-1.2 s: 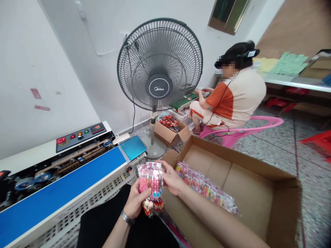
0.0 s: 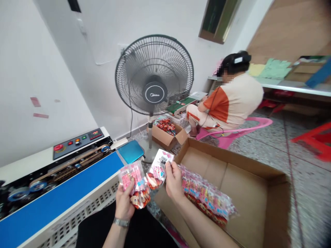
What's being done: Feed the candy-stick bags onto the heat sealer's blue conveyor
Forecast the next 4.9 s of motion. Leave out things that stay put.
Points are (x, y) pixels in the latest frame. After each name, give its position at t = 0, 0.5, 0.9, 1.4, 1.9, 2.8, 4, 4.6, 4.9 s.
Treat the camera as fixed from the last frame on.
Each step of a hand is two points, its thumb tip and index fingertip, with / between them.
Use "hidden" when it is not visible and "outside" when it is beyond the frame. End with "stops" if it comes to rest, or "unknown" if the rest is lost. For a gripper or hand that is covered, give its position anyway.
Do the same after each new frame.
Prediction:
bunch of pink candy-stick bags: (134, 184) (138, 181) (142, 180) (128, 169) (127, 157) (111, 158) (88, 162) (96, 161) (96, 161)
candy-stick bag with white top: (159, 168) (248, 208) (237, 218) hidden hidden hidden hidden hidden hidden
pink candy-stick bag: hidden hidden hidden hidden hidden hidden (118, 153) (78, 173) (78, 173)
left hand: (133, 179)/(130, 175) (139, 178)/(135, 172) (141, 177)/(138, 171) (123, 166)/(123, 160) (126, 157)/(125, 152) (113, 158)/(110, 152) (87, 160)/(84, 158) (94, 158)/(93, 154) (96, 158)/(92, 156)
right hand: (166, 162)/(163, 166) (249, 190)/(248, 187) (173, 176)/(173, 167) (133, 168)/(136, 154) (129, 160)/(133, 146) (120, 150)/(118, 143) (118, 147)/(121, 144) (102, 155)/(103, 152) (102, 158)/(105, 149)

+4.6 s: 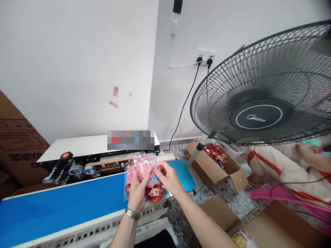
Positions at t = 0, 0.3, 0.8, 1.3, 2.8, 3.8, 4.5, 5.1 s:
bunch of pink candy-stick bags: (148, 176) (147, 175) (141, 169) (139, 172) (140, 175) (141, 175) (141, 175) (147, 177)
pink candy-stick bag: hidden hidden (155, 174) (168, 169) (62, 200) hidden hidden hidden
pink candy-stick bag: hidden hidden hidden hidden (167, 172) (87, 193) (87, 193) hidden
pink candy-stick bag: hidden hidden hidden hidden hidden (167, 171) (117, 186) (117, 186)
left hand: (150, 173)/(146, 164) (150, 172)/(144, 165) (150, 172)/(144, 165) (144, 172)/(135, 165) (144, 171)/(136, 165) (143, 171)/(137, 166) (143, 171)/(140, 165) (145, 172)/(145, 166)
right hand: (156, 170)/(155, 166) (154, 175)/(158, 163) (160, 171)/(161, 167) (170, 166)/(172, 164) (165, 163)/(170, 160) (164, 165)/(168, 160) unknown

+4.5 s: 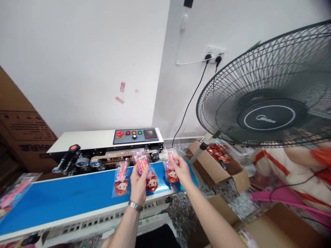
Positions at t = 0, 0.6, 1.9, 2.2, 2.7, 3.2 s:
bunch of pink candy-stick bags: (145, 170) (151, 172) (158, 180) (150, 171) (148, 172) (159, 172)
pink candy-stick bag: hidden hidden hidden (160, 181) (167, 169) (131, 177)
left hand: (147, 166)/(145, 160) (150, 167)/(149, 162) (161, 177)/(160, 170) (159, 172)/(156, 166) (150, 168)/(149, 166) unknown

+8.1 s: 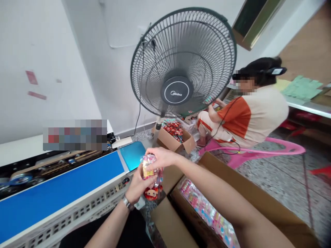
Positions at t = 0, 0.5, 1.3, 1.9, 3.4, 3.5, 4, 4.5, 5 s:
bunch of candy-stick bags with yellow label: (151, 176) (118, 163) (87, 168) (85, 170) (83, 184) (83, 183) (84, 181) (78, 173) (82, 173)
pink candy-stick bag: hidden hidden hidden hidden (103, 167) (102, 167) (101, 165) (121, 155) hidden
left hand: (156, 176)/(152, 162) (120, 162)/(119, 156) (86, 167)/(87, 161) (86, 168)/(86, 162) (83, 184)/(89, 173) (83, 184)/(89, 173) (83, 180)/(88, 168) (79, 170)/(80, 165) (87, 170)/(88, 164)
right hand: (149, 170)/(146, 158) (130, 155)/(130, 156) (122, 147)/(123, 147) (97, 155)/(98, 156) (102, 160)/(102, 150) (102, 160)/(101, 152) (101, 158)/(105, 148) (119, 149)/(122, 147) (93, 157)/(93, 146)

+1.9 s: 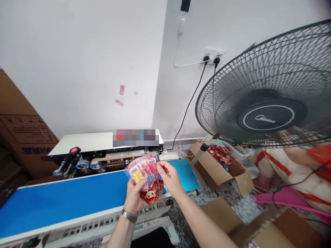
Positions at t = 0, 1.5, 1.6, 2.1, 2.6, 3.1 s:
bunch of candy-stick bags with yellow label: (145, 178) (148, 195) (148, 195) (147, 192) (140, 179) (145, 181)
pink candy-stick bag: hidden (164, 183) (164, 183) (163, 180) (170, 171) hidden
left hand: (147, 177)/(145, 169) (149, 196)/(151, 184) (149, 196)/(152, 184) (149, 192)/(149, 178) (142, 177)/(140, 170) (148, 179)/(146, 172)
right hand: (158, 167)/(156, 166) (164, 175)/(162, 163) (164, 174)/(162, 165) (164, 172)/(166, 162) (169, 163)/(171, 161) (157, 168)/(157, 156)

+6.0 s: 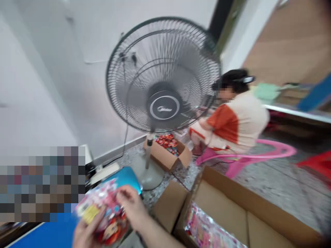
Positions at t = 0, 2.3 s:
bunch of candy-stick bags with yellow label: (103, 214) (91, 202)
right hand: (116, 195)/(115, 195) (87, 224)/(100, 199)

